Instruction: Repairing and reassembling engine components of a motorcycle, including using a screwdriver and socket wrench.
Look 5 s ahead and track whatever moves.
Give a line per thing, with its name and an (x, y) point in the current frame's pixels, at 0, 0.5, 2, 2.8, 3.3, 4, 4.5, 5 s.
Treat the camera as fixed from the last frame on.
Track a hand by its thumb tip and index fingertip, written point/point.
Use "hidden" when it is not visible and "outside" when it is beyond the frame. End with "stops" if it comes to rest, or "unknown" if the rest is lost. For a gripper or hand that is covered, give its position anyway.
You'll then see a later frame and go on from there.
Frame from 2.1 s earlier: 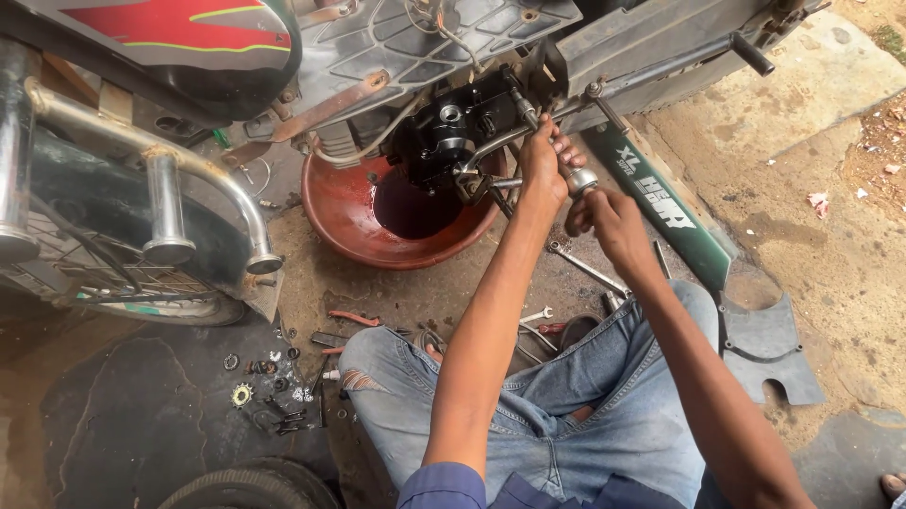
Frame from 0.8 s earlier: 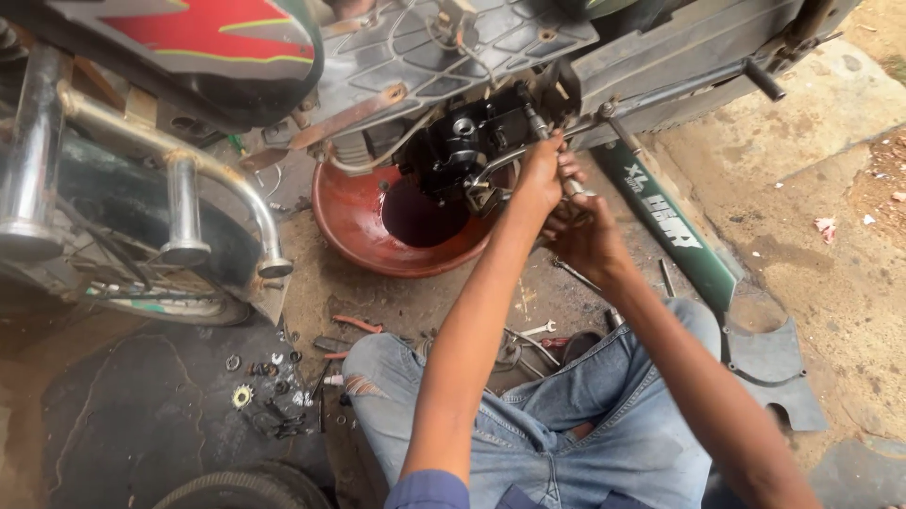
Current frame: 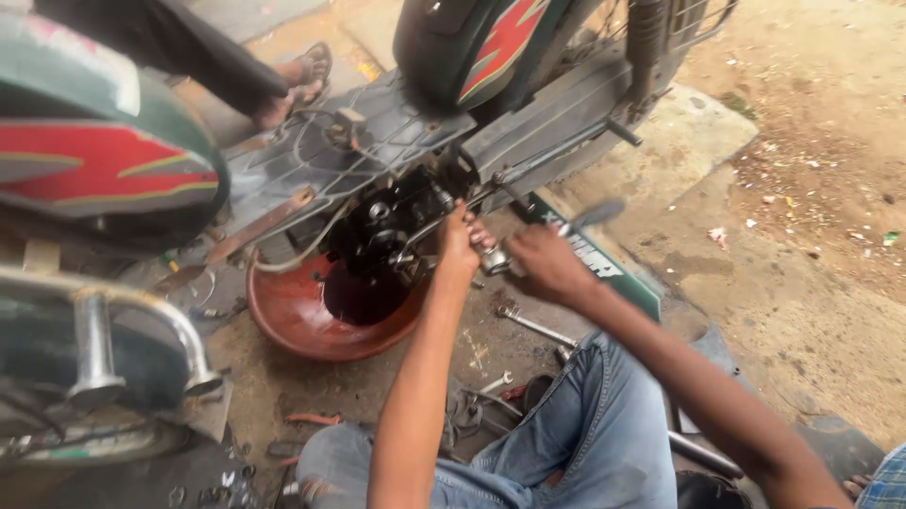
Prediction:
ratchet socket wrench with extension: (498, 260) (477, 268) (476, 254) (487, 263) (492, 261) (479, 259) (487, 261) (484, 267)
left hand: (458, 199)/(467, 218) (448, 223)/(468, 236) (453, 210)/(463, 219) (442, 218)/(465, 244) (452, 211)/(468, 223) (446, 211)/(466, 232) (449, 214)/(471, 239) (456, 217)/(473, 230)
right hand: (507, 267)/(513, 253) (523, 248)/(547, 230) (541, 234)/(564, 198) (534, 250)/(569, 234) (515, 267)/(537, 258) (494, 176)/(504, 152) (516, 213)/(530, 177) (554, 234)/(560, 220)

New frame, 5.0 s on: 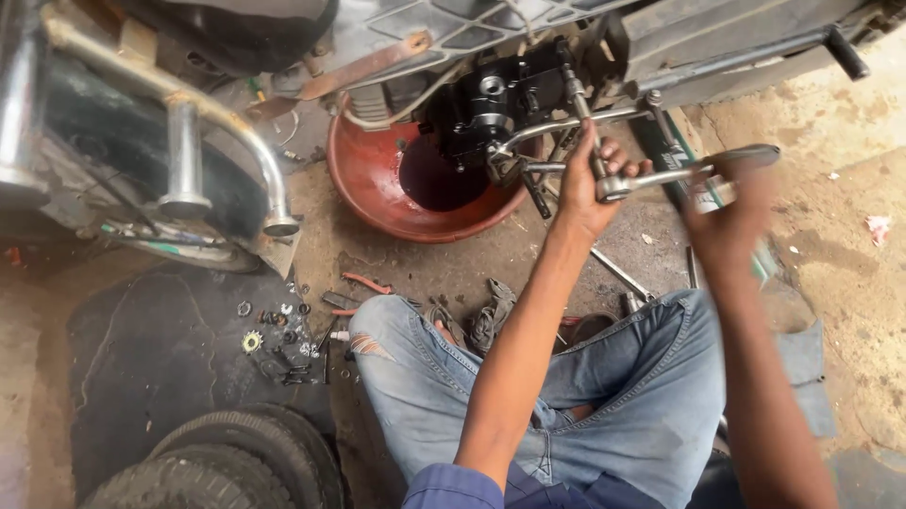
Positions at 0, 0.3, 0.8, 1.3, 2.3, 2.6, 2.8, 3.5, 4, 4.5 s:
ratchet socket wrench with extension: (617, 187) (614, 177) hidden hidden hidden (629, 168) stops
red-handled screwdriver: hidden hidden hidden hidden hidden (659, 278) (646, 306) (596, 369) (565, 365) (557, 289)
dirty grey rag: (488, 318) (488, 318) (498, 336) (522, 299) (516, 304) stops
long dark screw: hidden hidden hidden hidden (325, 356) (308, 355) (338, 338) (447, 274) (453, 274) (482, 147)
left hand: (587, 123)/(602, 145) (585, 157)/(604, 165) (403, 281)/(401, 269) (505, 325)/(526, 295) (329, 366)/(323, 369) (323, 366)/(323, 357) (384, 320)/(391, 306) (465, 290)/(471, 281) (462, 284)/(472, 275) (490, 170)/(506, 160)
right hand: (697, 178)/(712, 164) (609, 227)/(603, 226) (526, 326)/(520, 313) (553, 280)/(552, 274) (569, 300)/(551, 295) (662, 287)/(656, 280) (669, 340)/(652, 298) (607, 424)/(602, 378) (596, 421)/(588, 381) (567, 343)/(574, 304)

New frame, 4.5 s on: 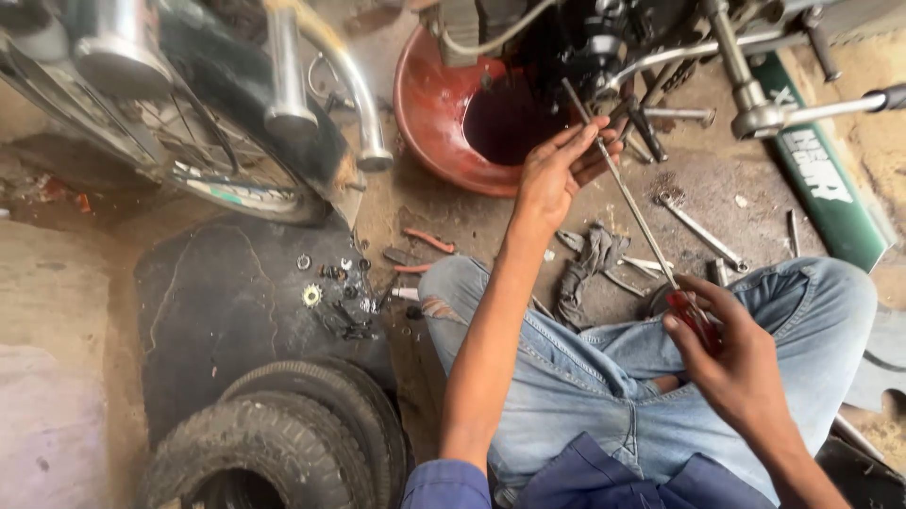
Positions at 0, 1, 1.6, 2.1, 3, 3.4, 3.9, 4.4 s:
red-handled screwdriver: (660, 262) (627, 194) (616, 180) (612, 195) (631, 193) (618, 192) (624, 191) (646, 191)
long dark screw: (578, 105) (576, 68) (563, 51) (566, 54) (570, 65) (561, 68) (567, 71) (586, 62)
left hand: (586, 131)/(602, 120) (591, 143)/(623, 136) (616, 161)/(636, 159) (622, 167)/(626, 169) (618, 167)/(641, 164) (620, 174)/(632, 174) (618, 172)/(635, 172) (628, 164)/(650, 162)
right hand: (672, 319)/(675, 279) (627, 247)/(641, 210) (624, 256)/(620, 220) (642, 228)/(658, 204) (641, 247)/(637, 223) (618, 255)/(661, 209) (632, 279)/(658, 224) (675, 243)/(653, 246)

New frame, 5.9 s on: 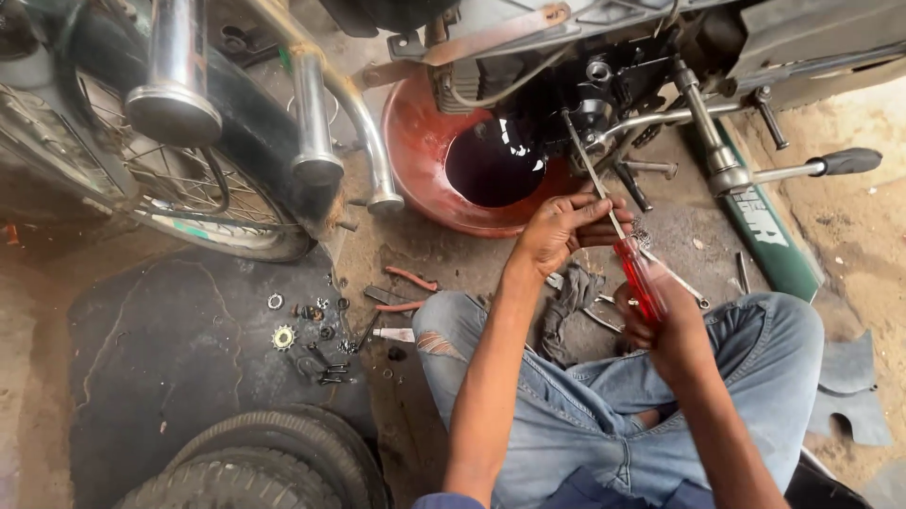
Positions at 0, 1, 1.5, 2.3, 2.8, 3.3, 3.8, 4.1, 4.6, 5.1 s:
red-handled screwdriver: (613, 222) (611, 239) (617, 279) (638, 266) (626, 275) (616, 283) (577, 293) (559, 304) (573, 338) (587, 320)
dirty grey rag: (569, 308) (569, 307) (588, 281) (636, 311) (647, 303) (588, 338) (558, 334) stops
long dark screw: hidden hidden hidden hidden hidden hidden hidden hidden (461, 228) (512, 200)
left hand: (602, 201)/(620, 204) (570, 287)/(565, 281) (554, 262)/(563, 263) (594, 278)/(636, 286) (614, 301)/(628, 288) (506, 306)/(488, 284) (332, 340)/(333, 340) (362, 258)/(364, 253) (461, 230)/(470, 218) (511, 198)/(522, 188)
right hand: (628, 301)/(644, 255) (647, 272)/(605, 261) (625, 328)/(634, 299) (623, 308)/(641, 290) (649, 271)/(666, 267) (612, 305)/(621, 317) (577, 321)/(593, 309) (589, 355)/(579, 314) (600, 380)/(588, 343) (614, 358)/(593, 334)

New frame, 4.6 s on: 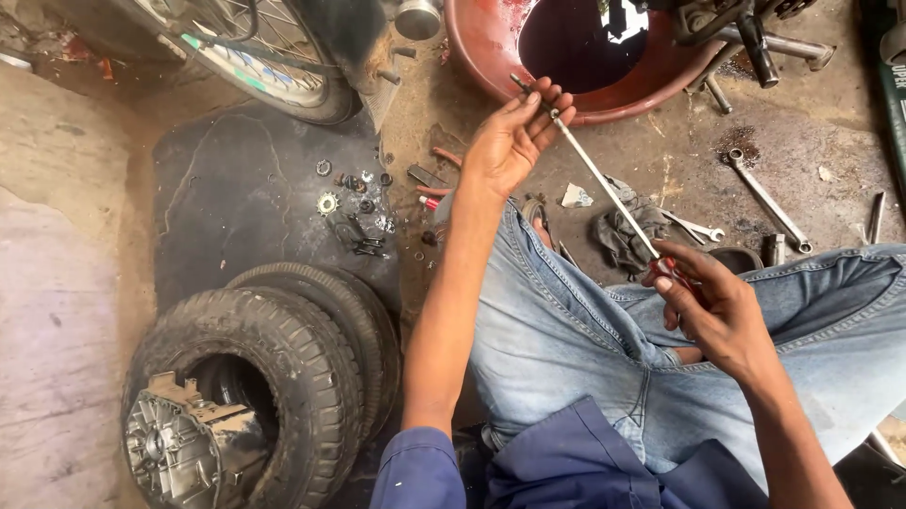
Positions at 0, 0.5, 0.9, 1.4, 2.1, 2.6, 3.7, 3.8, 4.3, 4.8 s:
red-handled screwdriver: (640, 236) (663, 216) (676, 193) (665, 171) (653, 152) (653, 154) (650, 163) (661, 166) (650, 195) (665, 209)
long dark screw: (534, 95) (604, 66) (649, 37) (635, 37) (628, 23) (638, 18) (637, 26) (638, 35) (628, 49) (632, 21)
left hand: (534, 97)/(547, 83) (603, 63)/(620, 51) (650, 45)/(666, 31) (660, 71)/(674, 71) (660, 109)/(675, 106) (636, 21)/(649, 20) (631, 35)/(641, 29) (631, 31)/(640, 29) (634, 63)/(642, 63) (640, 53)/(649, 58)
right hand: (660, 286)/(657, 246) (685, 263)/(666, 235) (693, 237)/(689, 209) (665, 206)/(680, 172) (647, 209)/(659, 186) (652, 205)/(663, 181) (678, 209)/(658, 194) (662, 214)/(669, 187) (649, 256)/(666, 223) (664, 270)/(680, 233)

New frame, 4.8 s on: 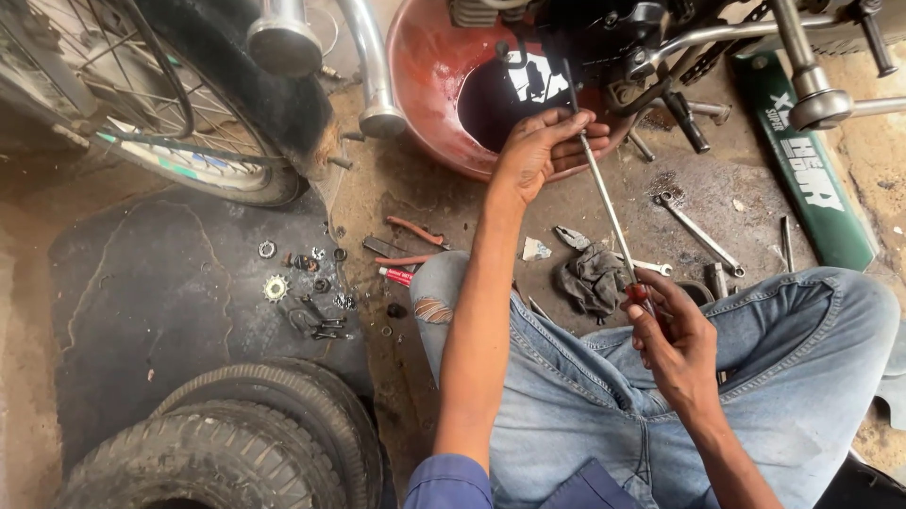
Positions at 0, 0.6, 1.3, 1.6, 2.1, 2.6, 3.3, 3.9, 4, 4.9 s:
red-handled screwdriver: (623, 252) (611, 201) (613, 191) (612, 184) (611, 193) (601, 189) (615, 182) (596, 189) (593, 189) (563, 246)
long dark screw: (571, 85) (579, 72) (562, 70) (565, 59) (564, 73) (565, 65) (556, 68) (547, 64) hidden hidden
left hand: (582, 113)/(589, 117) (599, 144)/(622, 144) (604, 152)/(618, 154) (601, 147)/(610, 150) (604, 149)/(613, 148) (601, 156)/(605, 158) (590, 141)/(597, 140) (590, 140)/(596, 139) (590, 139)/(596, 138) (302, 310)/(299, 298)
right hand: (632, 309)/(639, 273) (623, 243)/(625, 208) (650, 239)/(620, 216) (612, 267)/(634, 218) (623, 248)/(622, 218) (589, 260)/(624, 214) (640, 226)/(613, 219) (621, 241)/(603, 226) (590, 254)/(619, 211) (581, 277)/(575, 260)

